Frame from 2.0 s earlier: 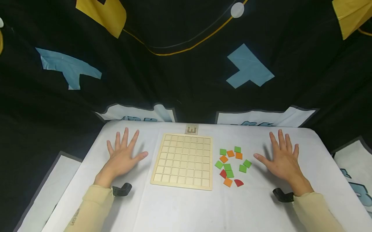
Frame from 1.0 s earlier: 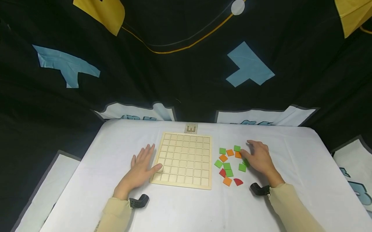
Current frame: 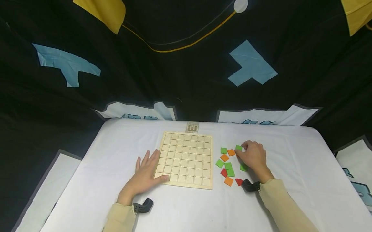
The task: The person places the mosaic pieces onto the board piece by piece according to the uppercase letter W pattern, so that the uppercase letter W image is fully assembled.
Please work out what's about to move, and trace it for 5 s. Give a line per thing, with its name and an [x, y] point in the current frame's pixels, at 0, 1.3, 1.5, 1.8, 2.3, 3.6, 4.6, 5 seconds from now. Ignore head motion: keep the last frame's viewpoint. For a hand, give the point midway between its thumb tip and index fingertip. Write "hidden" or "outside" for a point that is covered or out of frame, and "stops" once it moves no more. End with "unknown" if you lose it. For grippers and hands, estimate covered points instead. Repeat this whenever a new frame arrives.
green square tile: [238, 148] [239, 146] [238, 144] [238, 142] [233, 140] [210, 147] [202, 150] [201, 151]
right hand: [234, 148] [235, 148] [235, 145] [233, 143] [228, 141] [205, 147] [197, 150] [196, 150]

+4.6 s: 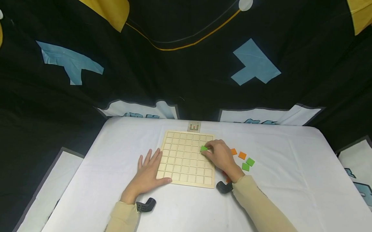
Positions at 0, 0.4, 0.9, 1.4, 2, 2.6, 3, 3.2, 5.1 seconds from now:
right hand: [199, 149] [198, 149] [197, 149] [197, 149] [202, 145] [215, 142] [229, 145] [233, 146] [238, 156]

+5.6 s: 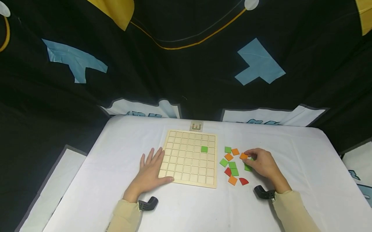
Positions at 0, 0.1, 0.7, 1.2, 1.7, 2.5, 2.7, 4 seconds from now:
orange square tile: [244, 157] [243, 157] [238, 154] [230, 154] [221, 154] [210, 155] [208, 155] [203, 156]
right hand: [240, 157] [239, 157] [234, 154] [226, 154] [217, 155] [206, 155] [204, 155] [199, 156]

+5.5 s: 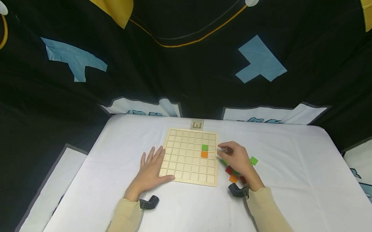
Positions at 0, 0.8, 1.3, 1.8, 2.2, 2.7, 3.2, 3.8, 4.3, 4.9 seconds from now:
green square tile: [254, 160] [254, 160] [254, 160] [254, 160] [253, 160] [253, 160] [253, 160] [254, 160] [253, 158] [247, 156]
right hand: [213, 149] [238, 152] [247, 155] [250, 158] [251, 160] [250, 161] [250, 161] [251, 161] [251, 159] [244, 158]

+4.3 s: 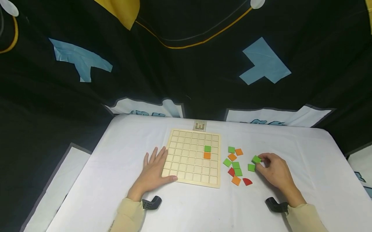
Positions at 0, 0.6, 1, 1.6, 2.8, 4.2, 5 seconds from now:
green square tile: [256, 160] [250, 158] [242, 158] [230, 160] [212, 162] [207, 163] [207, 163]
right hand: [254, 161] [247, 159] [239, 159] [227, 161] [208, 162] [204, 163] [204, 163]

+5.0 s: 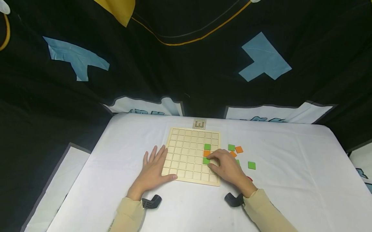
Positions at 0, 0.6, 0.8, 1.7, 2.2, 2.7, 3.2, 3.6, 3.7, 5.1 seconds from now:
right hand: [203, 161] [209, 157] [216, 155] [238, 168] [239, 176] [238, 179] [241, 178] [243, 174] [244, 178] [240, 182]

